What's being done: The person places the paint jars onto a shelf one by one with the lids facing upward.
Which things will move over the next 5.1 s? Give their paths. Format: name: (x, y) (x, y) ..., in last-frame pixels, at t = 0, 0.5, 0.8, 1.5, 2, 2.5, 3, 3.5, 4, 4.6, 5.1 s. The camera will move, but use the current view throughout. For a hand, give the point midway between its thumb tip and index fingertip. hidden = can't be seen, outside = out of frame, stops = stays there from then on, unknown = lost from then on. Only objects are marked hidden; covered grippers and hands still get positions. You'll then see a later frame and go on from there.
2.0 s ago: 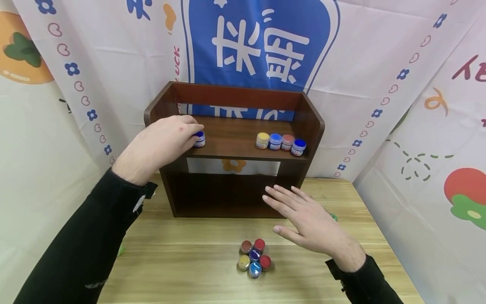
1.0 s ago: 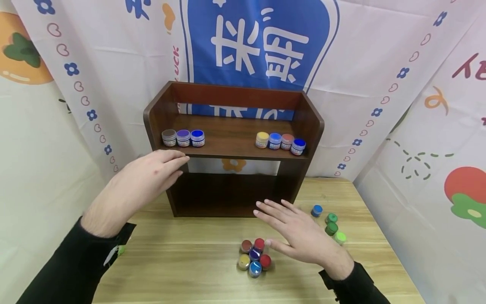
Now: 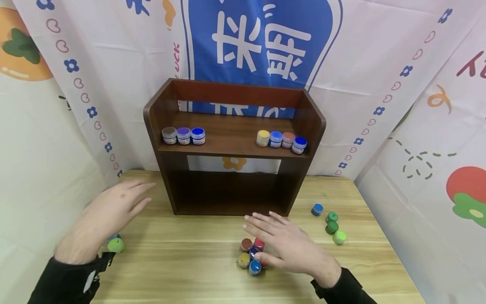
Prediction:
gray-lidded paint jar: hidden hidden hidden (117, 224) (116, 226) (125, 224) (128, 224) (137, 215) (152, 205) (172, 196) (186, 188)
left hand: (148, 192) (130, 203) (120, 210) (115, 218) (112, 222) (122, 221) (125, 222) (134, 212) (150, 203) (170, 194) (182, 187)
right hand: (242, 240) (237, 248) (235, 252) (234, 257) (234, 257) (235, 255) (235, 255) (238, 250) (242, 244) (246, 236) (250, 230)

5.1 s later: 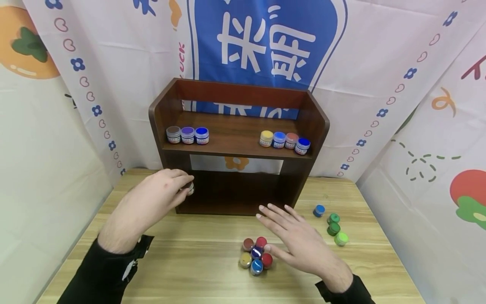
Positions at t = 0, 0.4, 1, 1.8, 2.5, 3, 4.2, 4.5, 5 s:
gray-lidded paint jar: (189, 187) (198, 175) (213, 152) (219, 136) (218, 138) hidden (216, 136) stops
left hand: (185, 186) (195, 173) (210, 152) (216, 135) (216, 134) (221, 148) (232, 202) (236, 211) (241, 222)
right hand: (252, 230) (258, 227) (264, 219) (270, 215) (270, 216) (271, 218) (278, 222) (286, 219) (298, 215)

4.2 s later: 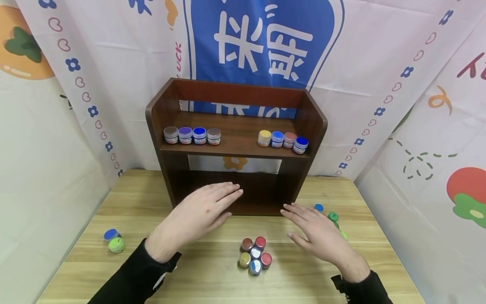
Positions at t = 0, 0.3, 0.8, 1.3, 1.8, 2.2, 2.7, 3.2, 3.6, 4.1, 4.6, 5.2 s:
sky-blue-lidded paint jar: (319, 208) (319, 208) (319, 208) (319, 208) (319, 208) (318, 211) (319, 212) (319, 213) (318, 214) (318, 210) (314, 205) (303, 198)
left hand: (230, 203) (235, 211) (239, 222) (243, 231) (247, 244) (248, 247) unknown
right hand: (277, 221) (285, 219) (296, 215) (304, 210) (309, 211) (309, 210) (309, 211) (310, 213) (309, 214) (308, 209) (305, 204) (295, 197)

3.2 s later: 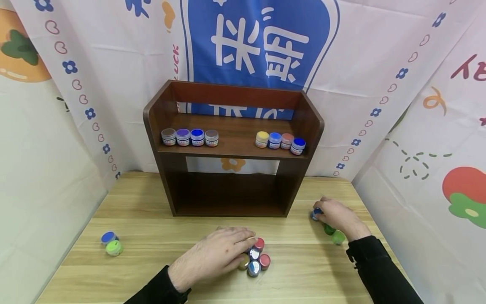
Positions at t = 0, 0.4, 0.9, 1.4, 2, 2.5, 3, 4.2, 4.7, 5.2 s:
sky-blue-lidded paint jar: (317, 214) (316, 214) (315, 210) (312, 206) (301, 198) (287, 187) (272, 171) (248, 137) stops
left hand: (245, 248) (244, 248) (241, 243) (237, 236) (230, 228) (225, 222) (217, 214) (207, 206) (208, 208) (212, 211)
right hand: (308, 214) (307, 215) (306, 209) (303, 204) (293, 197) (280, 186) (265, 169) (240, 136) (240, 138) (246, 141)

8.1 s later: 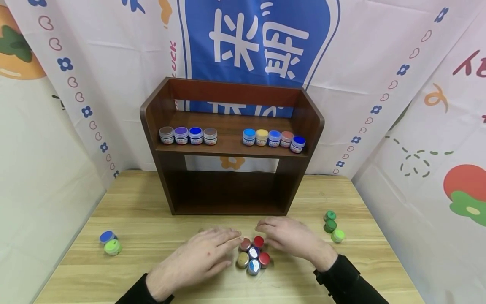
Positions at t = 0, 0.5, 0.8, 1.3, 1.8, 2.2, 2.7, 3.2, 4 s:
red-lidded paint jar: (258, 242) (258, 242) (258, 243) (260, 240) (261, 231) (260, 224) (257, 211) (253, 196) (245, 165)
left hand: (231, 251) (232, 255) (232, 256) (231, 253) (229, 249) (226, 241) (221, 231) (215, 221) (204, 206)
right hand: (254, 235) (251, 241) (250, 243) (252, 238) (253, 231) (252, 223) (249, 211) (245, 195) (238, 164)

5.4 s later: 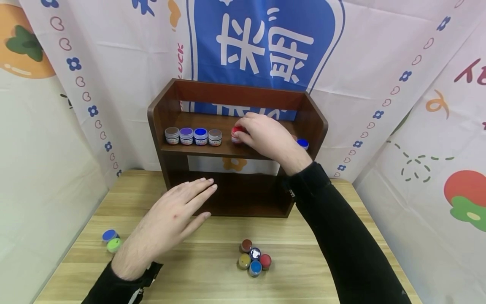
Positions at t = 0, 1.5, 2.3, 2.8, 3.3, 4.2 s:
left hand: (206, 201) (221, 214) (228, 229) (234, 237) (239, 243) (243, 247)
right hand: (228, 134) (246, 162) (248, 203) (255, 223) (261, 236) (266, 243)

